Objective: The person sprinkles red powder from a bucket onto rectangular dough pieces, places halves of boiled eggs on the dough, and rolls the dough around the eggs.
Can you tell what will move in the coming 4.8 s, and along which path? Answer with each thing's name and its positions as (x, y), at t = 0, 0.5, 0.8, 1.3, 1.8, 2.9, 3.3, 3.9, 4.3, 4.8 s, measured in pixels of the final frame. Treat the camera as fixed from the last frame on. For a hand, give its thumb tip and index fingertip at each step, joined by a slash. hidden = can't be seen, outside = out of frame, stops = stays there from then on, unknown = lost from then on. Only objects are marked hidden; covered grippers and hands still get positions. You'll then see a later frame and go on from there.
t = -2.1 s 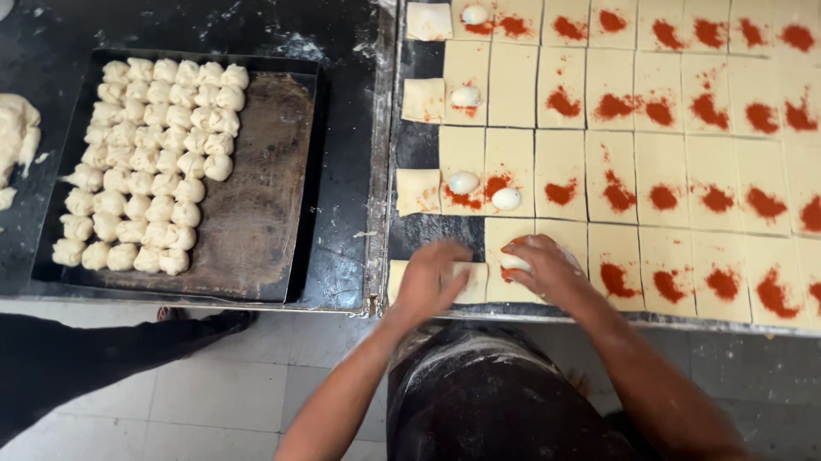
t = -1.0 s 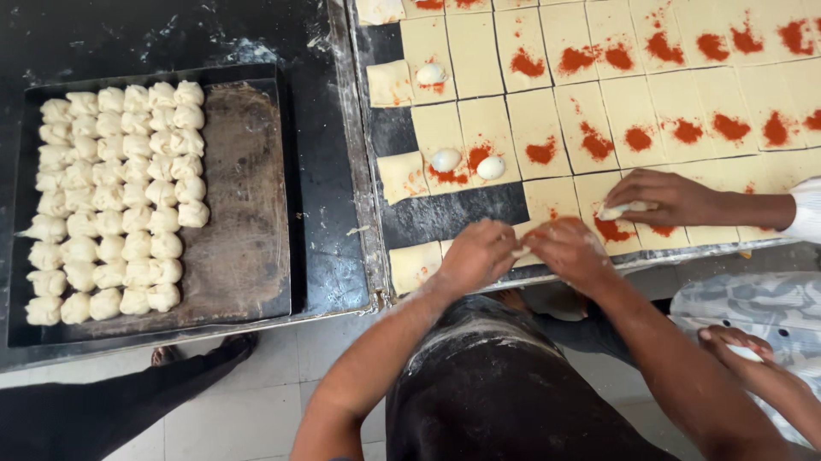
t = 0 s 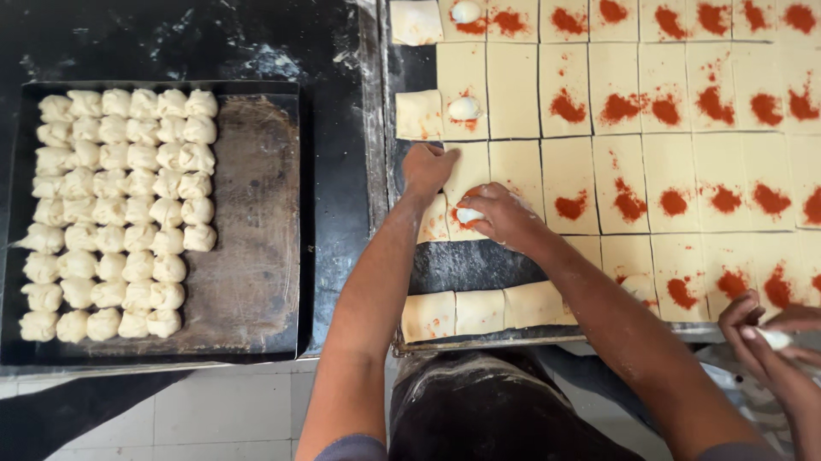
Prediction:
rectangular dough piece: (467, 182) (473, 213) (477, 217) (463, 212) stops
rectangular dough piece: (516, 177) (516, 177) (516, 177) (516, 193) (520, 218) (511, 208) stops
rectangular dough piece: (462, 88) (462, 88) (462, 88) (462, 88) (462, 88) (462, 88) (458, 75) (455, 101) (460, 107) (449, 103)
rectangular dough piece: (463, 22) (463, 22) (463, 22) (463, 22) (463, 22) (463, 22) (463, 22) (463, 22) (463, 22) outside
left hand: (456, 154)/(443, 160) (461, 236)/(470, 222) (461, 233)/(468, 215) (507, 166)/(490, 171) (499, 237)/(509, 226) (458, 131)/(460, 104) (436, 65)/(419, 53) (458, 62)/(451, 54) (442, 120)/(452, 106) (437, 104)/(440, 85)
right hand: (474, 229)/(461, 203) (486, 229)/(481, 221) (503, 238)/(501, 218) (514, 231)/(511, 209) (523, 245)/(518, 230) (476, 75)/(475, 57) (453, 105)/(454, 89) (466, 81)/(467, 43) (461, 132)/(459, 112) outside

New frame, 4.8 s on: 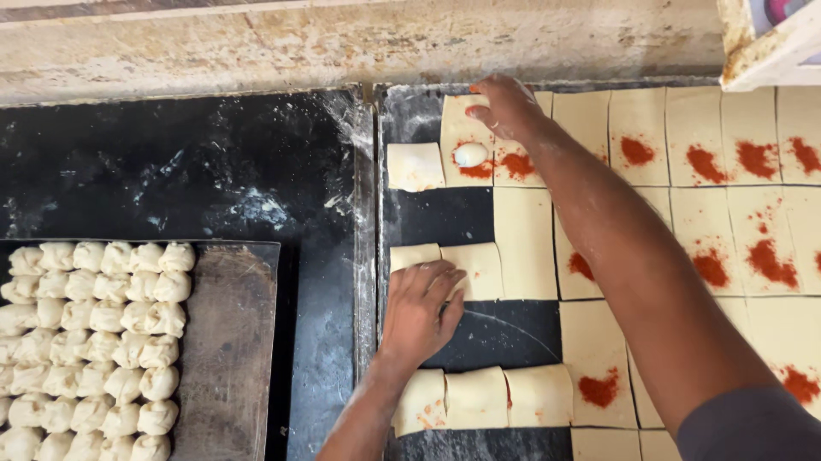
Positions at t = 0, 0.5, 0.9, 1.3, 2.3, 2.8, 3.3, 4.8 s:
rectangular dough piece: (467, 138) (472, 168) (488, 170) stops
rectangular dough piece: (605, 446) (605, 446) (605, 446) (605, 446) outside outside outside outside
rectangular dough piece: (658, 447) (658, 447) (658, 447) (658, 447) (658, 447) (658, 447) (658, 447) outside
left hand: (458, 294)/(461, 275) (430, 314)/(430, 295) (491, 400)/(485, 376) outside/(560, 459) outside outside outside outside/(715, 457)
right hand: (468, 112)/(474, 86) (481, 175)/(483, 160) (557, 258)/(560, 243) (664, 456)/(662, 430) outside/(651, 459) outside outside outside

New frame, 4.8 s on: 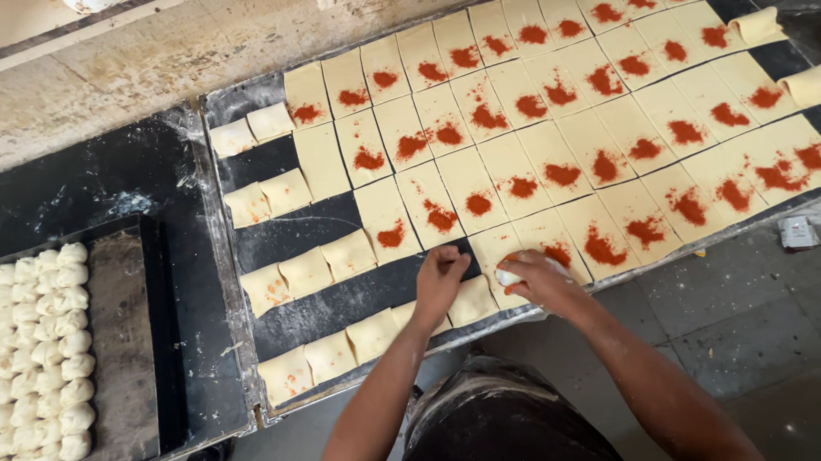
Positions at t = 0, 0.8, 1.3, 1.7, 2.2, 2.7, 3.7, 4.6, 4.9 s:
rectangular dough piece: (500, 259) (510, 267) (513, 275) (512, 283) stops
rectangular dough piece: (549, 246) (549, 246) (549, 246) (549, 246) (549, 246) (547, 254) (557, 257) (548, 245) (555, 262)
boiled egg half: hidden (624, 246) (624, 246) (624, 246) (571, 259) (554, 259) (550, 265) stops
left hand: (468, 259)/(458, 253) (489, 254)/(475, 248) (502, 261)/(501, 252) (514, 307)/(517, 298) (491, 267)/(484, 250) (504, 221)/(508, 232) (532, 236)/(522, 218) (536, 226)/(521, 217) (544, 244)/(536, 234)
right hand: (509, 292)/(501, 267) (497, 250)/(482, 227) (512, 249)/(505, 242) (530, 311)/(525, 294) (556, 261)/(556, 244) (561, 249)/(548, 233) (557, 253)/(546, 223) (551, 278)/(538, 256) (548, 239)/(536, 220)

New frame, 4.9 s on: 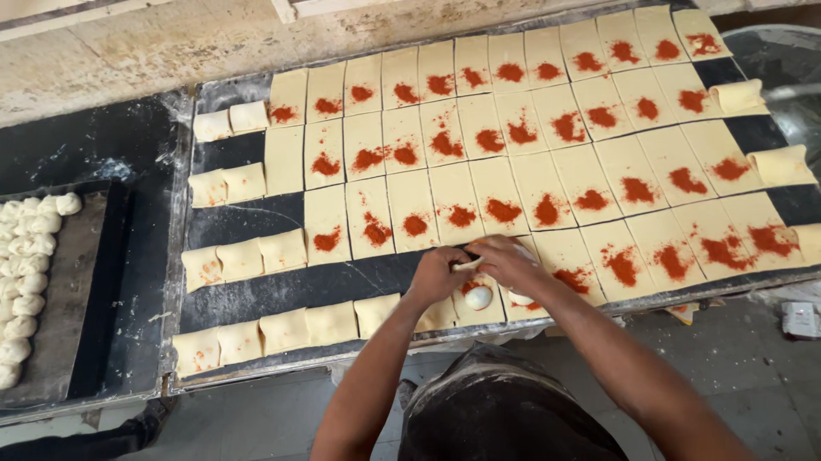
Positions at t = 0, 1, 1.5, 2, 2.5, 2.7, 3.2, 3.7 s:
rectangular dough piece: (520, 275) (520, 275) (532, 279) (538, 292) (535, 307) (519, 304) stops
left hand: (472, 274)/(468, 263) (494, 246)/(488, 246) (509, 254)/(503, 248) (525, 321)/(534, 309) (499, 313)/(497, 298) (450, 307)/(444, 292) (320, 343)/(311, 332) (309, 353)/(306, 345)
right hand: (479, 271)/(471, 249) (527, 310)/(518, 289) (530, 287)/(526, 267) (545, 317)/(542, 309) (532, 319)/(536, 308) (517, 294)/(520, 285) (419, 317)/(416, 306) (412, 330)/(412, 317)

